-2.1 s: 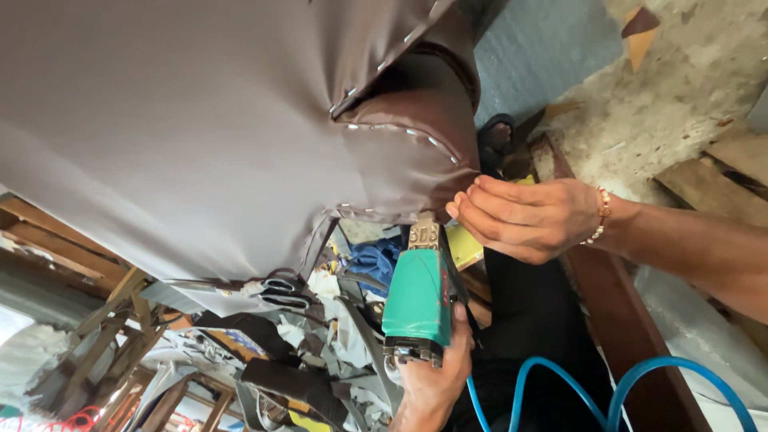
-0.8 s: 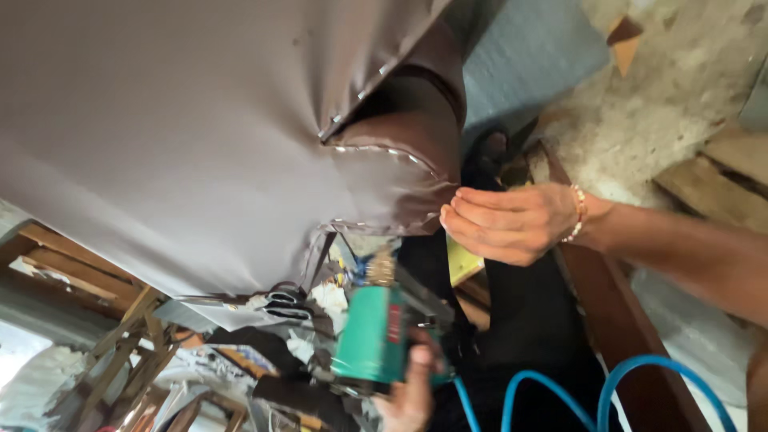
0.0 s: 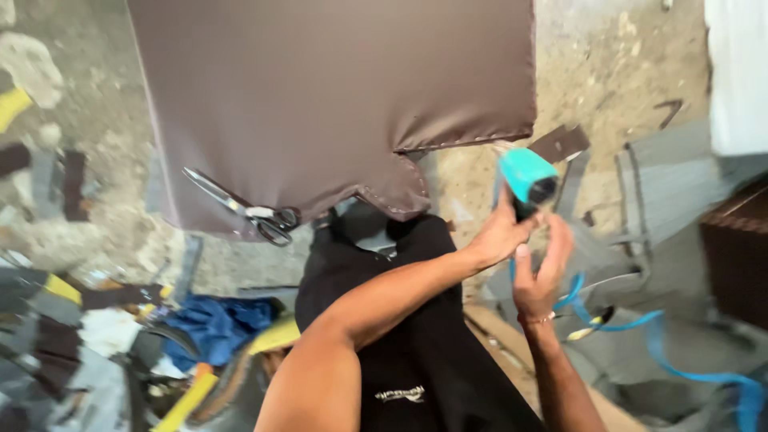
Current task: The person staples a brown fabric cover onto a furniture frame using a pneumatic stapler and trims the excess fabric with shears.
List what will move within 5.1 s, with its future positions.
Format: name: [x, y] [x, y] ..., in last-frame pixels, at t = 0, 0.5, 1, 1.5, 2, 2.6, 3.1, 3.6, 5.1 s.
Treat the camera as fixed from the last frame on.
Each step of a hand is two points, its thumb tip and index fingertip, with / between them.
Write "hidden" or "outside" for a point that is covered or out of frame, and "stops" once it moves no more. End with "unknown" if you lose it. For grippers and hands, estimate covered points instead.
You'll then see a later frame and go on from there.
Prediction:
teal pneumatic stapler with blue hose: [526, 180] [578, 119] [469, 130] stops
left hand: [534, 214]/[513, 178] [585, 170]/[563, 133] [438, 229]/[427, 225] [425, 221]/[421, 223] [432, 214]/[423, 221] [431, 216]/[422, 223] [427, 220]/[418, 205] [424, 216]/[418, 208] [420, 233]/[413, 223]
right hand: [522, 256]/[537, 232] [581, 146]/[585, 129] [489, 144]/[475, 134] [469, 160]/[459, 152] [428, 203]/[421, 202] [438, 209]/[436, 208] [440, 207]/[433, 206] [432, 201]/[421, 201] [432, 200]/[423, 206]

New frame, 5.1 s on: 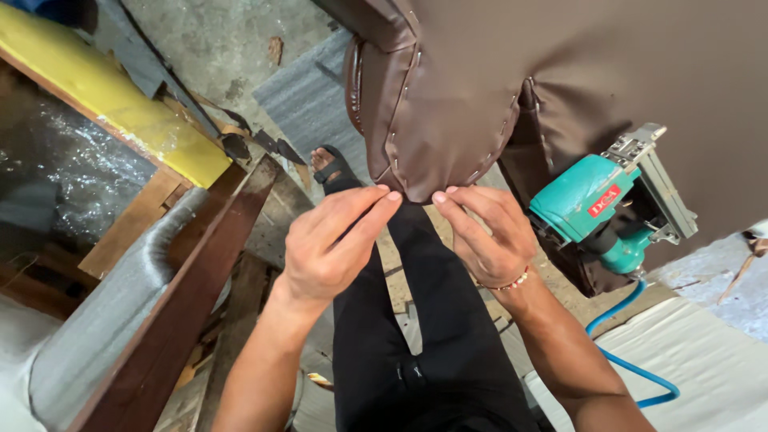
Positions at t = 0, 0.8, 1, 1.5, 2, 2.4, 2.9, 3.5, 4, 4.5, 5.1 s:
teal pneumatic stapler with blue hose: [604, 202] [604, 202] [604, 202] [599, 200] [480, 241] [336, 292] [385, 302] [414, 290] [429, 313] [433, 299] [435, 304]
left hand: [379, 219]/[399, 195] [407, 216]/[413, 200] [411, 219]/[419, 198] [397, 249]/[421, 211] [526, 354]/[504, 302] [377, 334]/[363, 326] [413, 323]/[393, 296] [436, 306]/[406, 269] [449, 316]/[414, 277] [456, 305]/[425, 268] [445, 305]/[415, 270]
right hand: [452, 201]/[440, 194] [445, 200]/[438, 192] [446, 203]/[438, 194] [550, 282]/[586, 263] [510, 361]/[536, 346] [562, 117]/[596, 45] [454, 190]/[427, 192] [454, 202]/[429, 196] [461, 203]/[444, 193] [469, 195]/[455, 191] [478, 193]/[443, 182]

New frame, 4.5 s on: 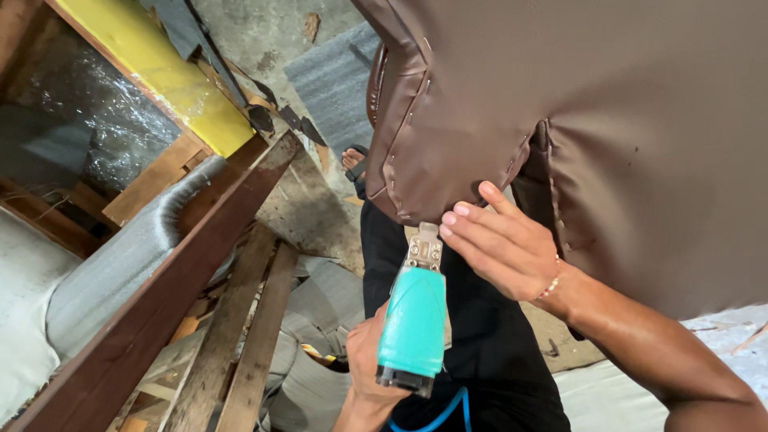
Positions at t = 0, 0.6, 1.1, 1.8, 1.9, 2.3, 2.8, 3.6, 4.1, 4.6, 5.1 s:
teal pneumatic stapler with blue hose: [414, 318] [408, 322] [416, 324] [427, 321] [428, 324] [429, 320] [427, 314] outside outside outside outside
left hand: [432, 332]/[408, 290] [422, 329]/[398, 290] [428, 330]/[402, 285] [431, 332]/[406, 286] [431, 334]/[406, 289] [443, 333]/[411, 287] [439, 335]/[420, 301] outside outside outside outside
right hand: [463, 228]/[447, 223] [469, 230]/[434, 215] [460, 228]/[424, 212] [467, 228]/[428, 212] [470, 230]/[429, 215] [477, 229]/[428, 219] [485, 224]/[439, 212] outside outside outside outside

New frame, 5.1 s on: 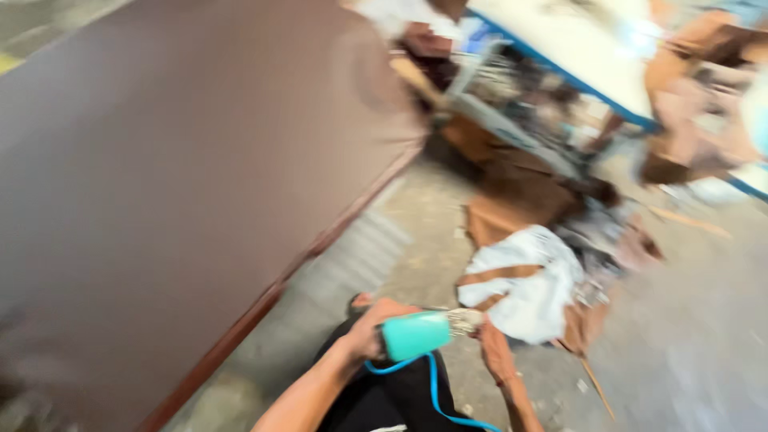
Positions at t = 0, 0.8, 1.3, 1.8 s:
teal pneumatic stapler with blue hose: [420, 334] [467, 166] hidden hidden
left hand: [416, 346]/[417, 339] [455, 169]/[453, 165] unknown
right hand: [484, 321]/[469, 313] [444, 115]/[446, 121] [388, 92]/[391, 92] [400, 74]/[400, 70]

